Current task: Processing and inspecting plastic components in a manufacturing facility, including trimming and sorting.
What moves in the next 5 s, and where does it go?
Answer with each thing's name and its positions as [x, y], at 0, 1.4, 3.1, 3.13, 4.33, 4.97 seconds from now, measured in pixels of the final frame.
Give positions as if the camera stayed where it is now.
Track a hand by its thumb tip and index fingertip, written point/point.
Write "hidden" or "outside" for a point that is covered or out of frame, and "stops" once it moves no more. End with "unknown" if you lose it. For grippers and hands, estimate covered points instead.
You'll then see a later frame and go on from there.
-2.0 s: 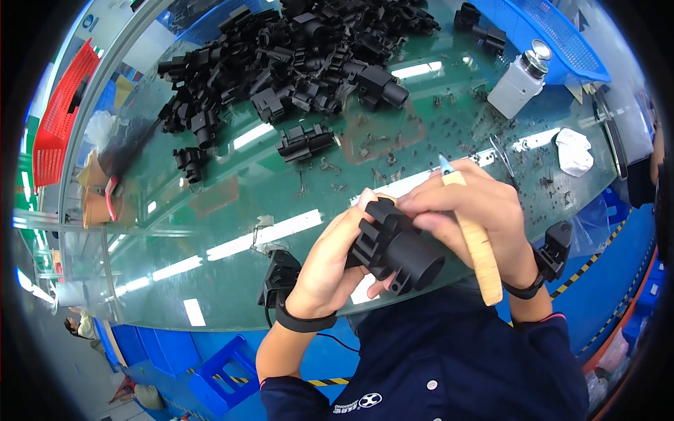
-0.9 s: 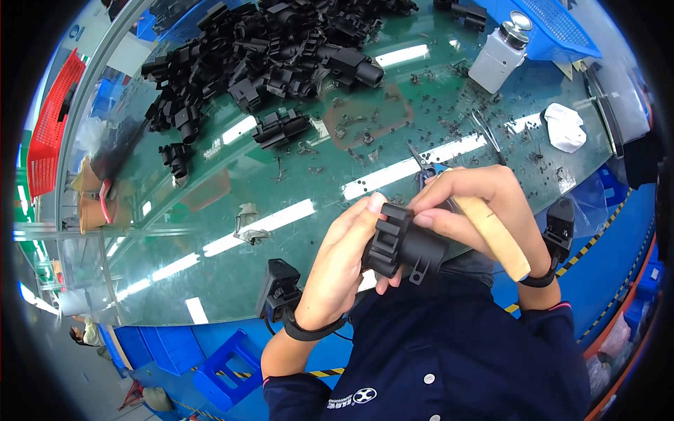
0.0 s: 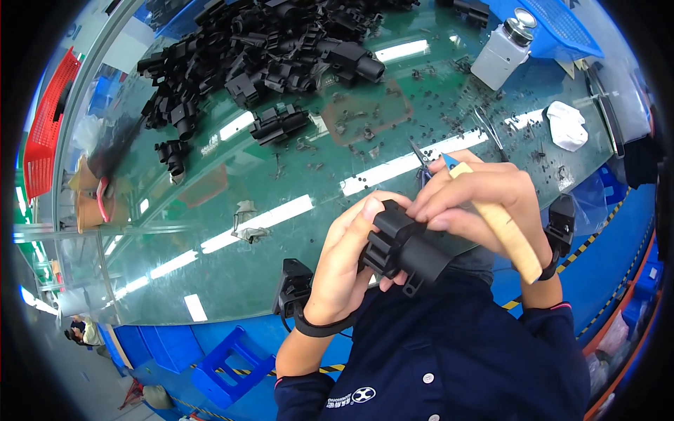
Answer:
black plastic housing: [404, 247] [395, 224] [344, 235] [345, 236] [326, 255] [312, 265]
yellow-handled trimming knife: [495, 218] [481, 214] [498, 164] [499, 162] [482, 158] [482, 158]
dark blue-handled scissors: [424, 171] [424, 171] [424, 171] [424, 171] [438, 285] [421, 286]
left hand: [367, 195]/[410, 208] [398, 269]/[362, 185] [277, 255]/[348, 200] [275, 253]/[350, 200] [374, 285]/[277, 218] [370, 272]/[246, 240]
right hand: [432, 222]/[430, 211] [430, 207]/[417, 183] [486, 142]/[480, 133] [492, 142]/[485, 132] [459, 293]/[439, 277] [448, 296]/[427, 286]

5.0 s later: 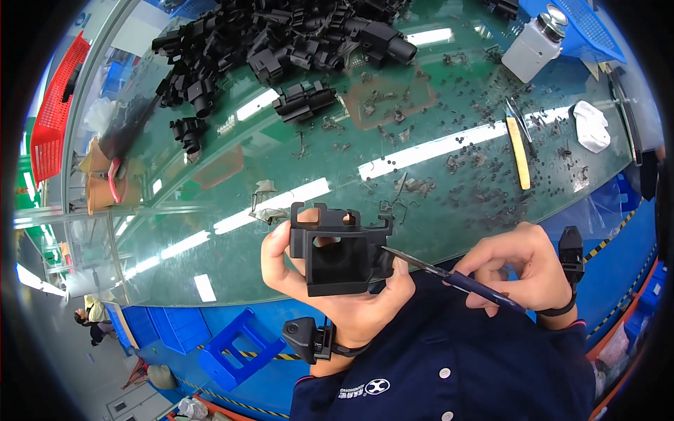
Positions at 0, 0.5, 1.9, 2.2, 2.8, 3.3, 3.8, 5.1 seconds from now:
black plastic housing: [341, 250] [343, 259] [347, 252] [350, 251] [359, 242] [371, 238] [367, 236] [372, 240]
dark blue-handled scissors: [455, 278] [455, 279] [461, 279] [461, 280] [463, 280] [469, 280] [488, 274] [475, 289]
left hand: [402, 260]/[270, 221] [393, 254]/[265, 233] [407, 272]/[283, 218] [399, 278]/[283, 210] [406, 277]/[304, 197] [410, 281]/[327, 186] [406, 296]/[341, 185] [405, 291]/[346, 199]
right hand: [477, 290]/[457, 278] [476, 293]/[462, 281] [479, 296]/[473, 273] [482, 297]/[473, 272] [483, 295]/[474, 271] [487, 294]/[478, 273] [509, 284]/[500, 270] [496, 295]/[486, 290]

